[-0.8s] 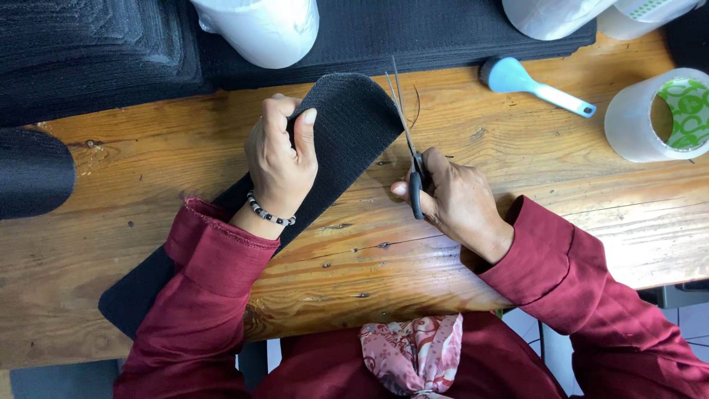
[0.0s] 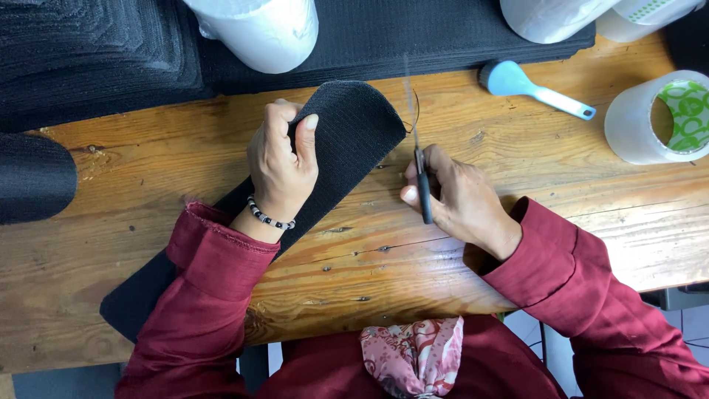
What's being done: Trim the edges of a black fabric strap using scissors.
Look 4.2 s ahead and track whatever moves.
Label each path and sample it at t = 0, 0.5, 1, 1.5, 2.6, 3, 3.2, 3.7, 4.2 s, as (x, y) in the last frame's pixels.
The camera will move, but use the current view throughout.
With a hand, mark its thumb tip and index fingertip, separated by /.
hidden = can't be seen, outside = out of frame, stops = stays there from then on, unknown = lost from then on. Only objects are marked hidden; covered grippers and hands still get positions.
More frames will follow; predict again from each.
black-handled scissors: (419, 155) (416, 157) (414, 158) (414, 158) (419, 152) (472, 108) (477, 115) (474, 112) (493, 121)
left hand: (311, 117)/(303, 117) (311, 118)/(301, 117) (311, 118)/(301, 117) (311, 118)/(302, 117) (312, 117)/(303, 119) (311, 120)/(305, 117) (317, 114)/(313, 116) (315, 109)/(313, 117) (337, 121)/(330, 126)
right hand: (399, 190)/(410, 173) (405, 194)/(414, 178) (402, 198)/(415, 178) (401, 196)/(415, 181) (405, 186)/(425, 180) (483, 135)/(502, 110) (498, 135)/(524, 106) (497, 143)/(522, 107) (522, 113)/(539, 104)

